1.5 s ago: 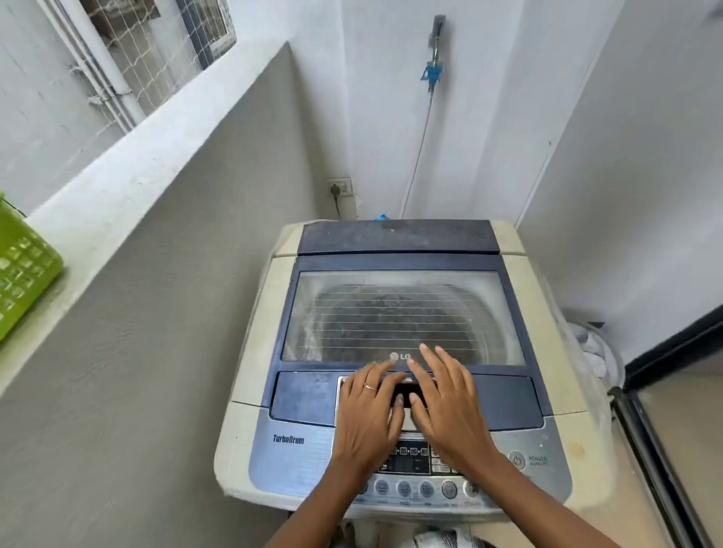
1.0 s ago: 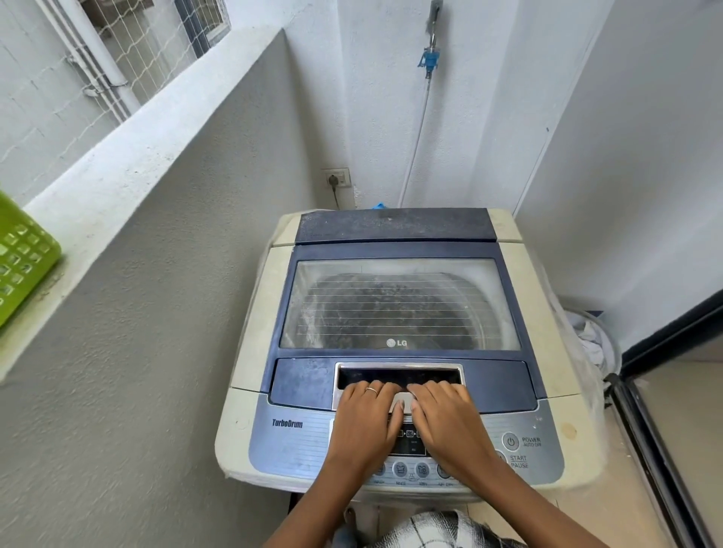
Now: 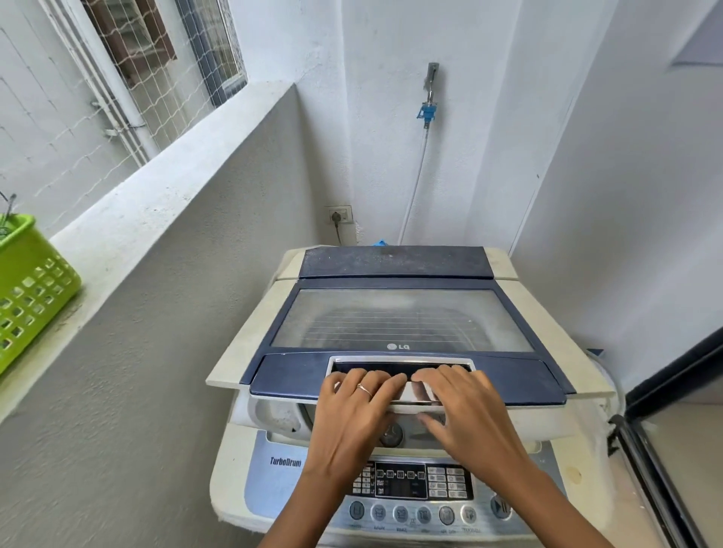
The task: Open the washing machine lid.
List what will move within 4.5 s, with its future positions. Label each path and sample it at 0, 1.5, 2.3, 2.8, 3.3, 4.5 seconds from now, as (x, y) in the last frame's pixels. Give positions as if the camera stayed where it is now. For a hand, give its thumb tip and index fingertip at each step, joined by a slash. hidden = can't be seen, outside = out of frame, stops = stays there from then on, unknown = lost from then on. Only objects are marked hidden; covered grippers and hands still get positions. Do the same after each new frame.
washing machine lid: (403, 337) (403, 204) stops
left hand: (393, 408)/(401, 374) (397, 153)/(385, 113) (399, 155)/(385, 112) (399, 175)/(385, 131) (391, 195)/(385, 158) (527, 390)/(519, 352)
right hand: (413, 428)/(413, 391) (424, 156)/(422, 121) (424, 155)/(425, 117) (423, 173)/(431, 127) (426, 190)/(434, 142) (529, 394)/(533, 353)

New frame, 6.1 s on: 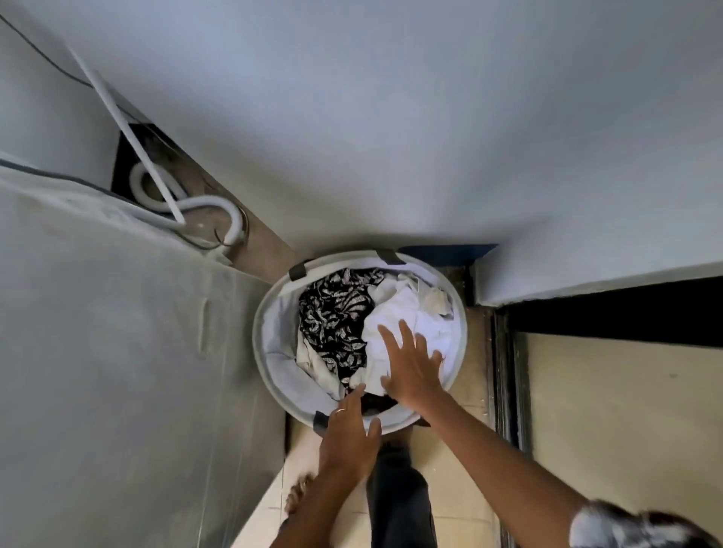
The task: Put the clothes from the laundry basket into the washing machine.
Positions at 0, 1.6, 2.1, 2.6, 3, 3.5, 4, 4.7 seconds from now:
white T-shirt: (404, 328) (334, 357) outside hidden hidden outside hidden hidden
right hand: (386, 376)/(382, 323) (319, 429)/(336, 285) unknown

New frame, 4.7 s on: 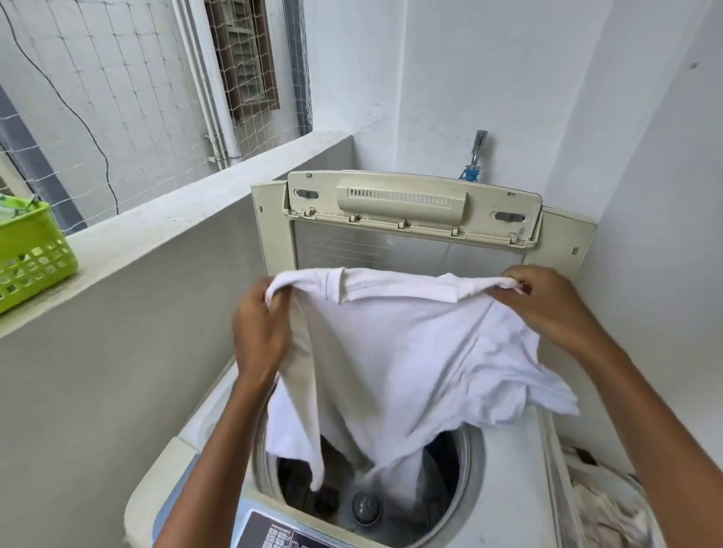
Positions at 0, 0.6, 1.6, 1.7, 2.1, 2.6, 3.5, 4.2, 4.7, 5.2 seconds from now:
white T-shirt: (401, 362) (382, 317) (384, 484) stops
black and white leaf-print pants: (558, 508) (558, 508) (558, 508) (558, 508) (558, 508) (558, 508) (531, 510) (605, 488) (678, 396) (626, 382)
left hand: (279, 286)/(290, 289) (288, 227)/(306, 242) (397, 457)/(397, 441) (416, 460)/(421, 447) (587, 476)/(604, 466) (659, 501)/(643, 486) outside/(541, 540) (554, 458)/(593, 474) unknown
right hand: (483, 286)/(501, 301) (506, 222)/(481, 218) (436, 457)/(423, 437) (449, 456)/(434, 439) (585, 470)/(566, 446) (669, 522)/(652, 505) (543, 536)/(523, 515) (619, 491)/(623, 479) (676, 411)/(680, 396) (715, 438)/(641, 359)

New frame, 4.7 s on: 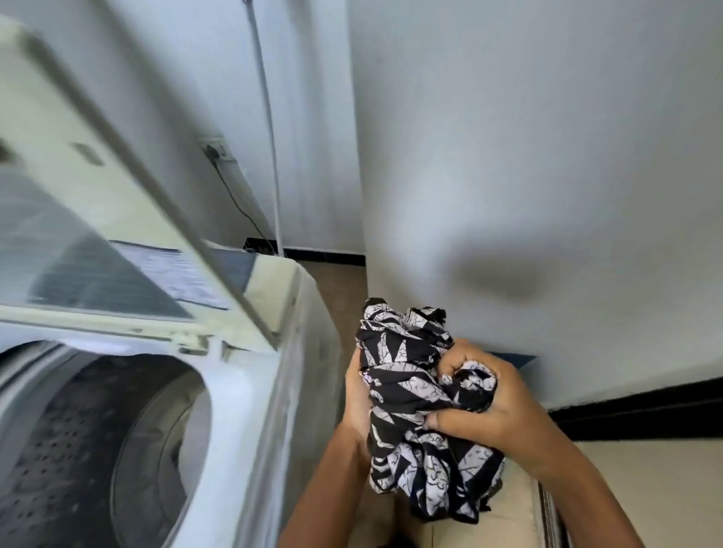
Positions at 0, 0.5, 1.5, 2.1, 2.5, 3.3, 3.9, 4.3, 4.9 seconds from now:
black and white leaf-print pants: (424, 407) (188, 503) outside outside outside (10, 395) outside outside (186, 443)

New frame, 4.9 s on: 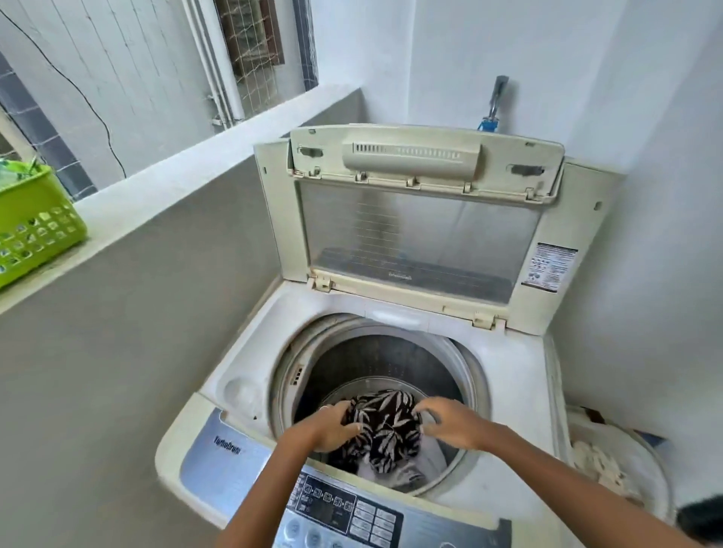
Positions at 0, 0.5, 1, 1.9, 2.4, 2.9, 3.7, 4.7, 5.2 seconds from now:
cream top with straps: (602, 469) (602, 469) (602, 469) (582, 476) (596, 462) (639, 394) (581, 322) (414, 303) (426, 303)
left hand: (364, 424)/(350, 399) (498, 404)/(502, 400) (689, 474)/(678, 466) (558, 488)/(549, 482) (548, 451)/(542, 464) (619, 388)/(646, 397) (551, 326)/(558, 329) (393, 252)/(399, 253) (360, 275)/(351, 260)
right hand: (421, 426)/(413, 411) (522, 400)/(511, 395) (693, 484)/(679, 473) (558, 475)/(580, 457) (598, 458)/(613, 449) (645, 377)/(650, 371) (632, 294)/(583, 286) (450, 323)/(458, 263) (513, 215)/(509, 229)

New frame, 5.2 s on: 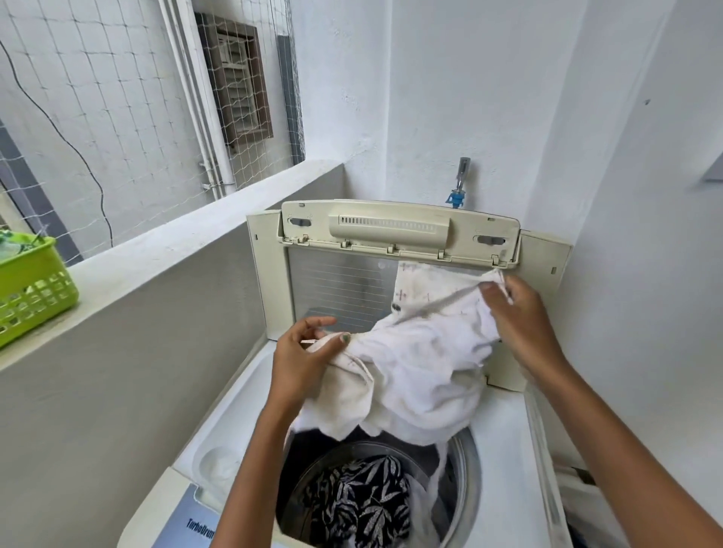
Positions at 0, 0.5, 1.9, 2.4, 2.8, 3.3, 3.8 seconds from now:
cream top with straps: (409, 362) (426, 347) (397, 404) (399, 526) (399, 511) stops
left hand: (345, 336)/(337, 322) (311, 346)/(319, 342) (333, 378)/(339, 352) (392, 498)/(390, 497) (439, 461)/(446, 448) (651, 512)/(659, 492) outside/(618, 536)
right hand: (481, 280)/(479, 293) (488, 243)/(493, 264) (435, 351)/(434, 349) (445, 481)/(438, 478) (459, 458)/(449, 440) (646, 517)/(635, 492) outside

